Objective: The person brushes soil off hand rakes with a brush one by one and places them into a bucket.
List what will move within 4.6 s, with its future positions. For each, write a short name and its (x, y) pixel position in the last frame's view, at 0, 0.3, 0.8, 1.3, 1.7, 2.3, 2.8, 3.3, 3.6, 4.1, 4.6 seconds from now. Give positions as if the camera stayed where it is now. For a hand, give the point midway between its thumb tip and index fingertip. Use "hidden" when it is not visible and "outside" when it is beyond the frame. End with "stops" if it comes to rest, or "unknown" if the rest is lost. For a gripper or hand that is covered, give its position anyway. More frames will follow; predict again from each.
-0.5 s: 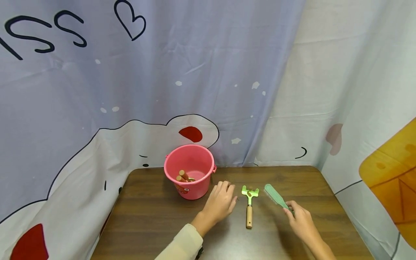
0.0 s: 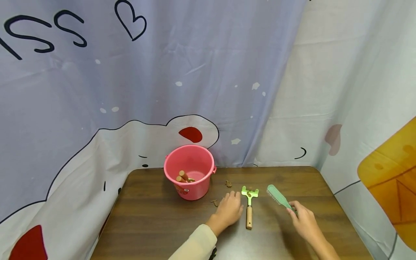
light green hand rake with wooden handle: (250, 203) (250, 203) (250, 198) (250, 199) (248, 199) (246, 201) (240, 197) (231, 189) stops
mint green scrub brush: (281, 199) (280, 198) (280, 197) (279, 198) (279, 197) (278, 199) (275, 199) (266, 192) (258, 188) (245, 188) (243, 190)
left hand: (240, 200) (250, 201) (252, 203) (247, 206) (243, 207) (236, 200) (231, 199) (223, 192) (220, 190) stops
right hand: (286, 206) (285, 204) (285, 205) (285, 205) (284, 205) (284, 206) (279, 205) (271, 198) (263, 194) (251, 194) (251, 197)

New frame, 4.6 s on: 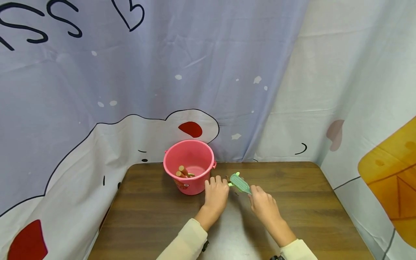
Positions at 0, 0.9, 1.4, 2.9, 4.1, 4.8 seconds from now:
mint green scrub brush: (243, 186) (246, 185) (242, 188) (256, 185) (240, 187) (251, 186)
left hand: (222, 184) (217, 184) (219, 185) (214, 186) (218, 184) (215, 186)
right hand: (251, 193) (252, 192) (249, 195) (262, 192) (248, 195) (257, 195)

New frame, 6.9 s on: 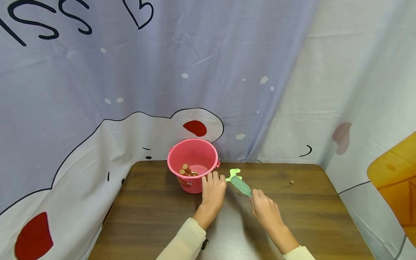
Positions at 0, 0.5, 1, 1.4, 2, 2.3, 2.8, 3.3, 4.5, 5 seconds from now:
light green hand rake with wooden handle: (228, 179) (228, 183) (229, 185) (230, 186) (228, 184) (228, 180) (215, 171) (199, 160) (202, 166) (203, 170)
mint green scrub brush: (244, 188) (258, 188) (243, 185) (243, 185) (263, 182) (269, 185) (272, 188) (276, 189) (277, 197) (276, 197)
left hand: (220, 178) (219, 182) (220, 184) (221, 185) (218, 185) (217, 185) (205, 177) (192, 170) (199, 164) (199, 165)
right hand: (252, 196) (265, 197) (251, 192) (251, 193) (268, 190) (275, 194) (276, 194) (281, 196) (282, 202) (281, 203)

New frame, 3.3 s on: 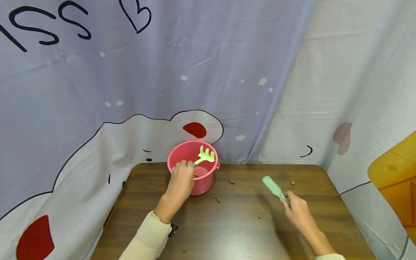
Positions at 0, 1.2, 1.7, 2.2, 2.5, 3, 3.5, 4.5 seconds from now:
light green hand rake with wooden handle: (198, 162) (202, 167) (203, 171) (203, 174) (203, 173) (202, 173) (200, 173) (197, 173)
mint green scrub brush: (276, 190) (277, 198) (277, 198) (279, 200) (280, 203) (280, 202) (282, 201) (282, 215)
left hand: (191, 171) (199, 166) (199, 167) (199, 167) (200, 167) (198, 168) (207, 163) (202, 201)
right hand: (281, 197) (282, 204) (282, 205) (283, 207) (286, 210) (285, 209) (287, 207) (286, 222)

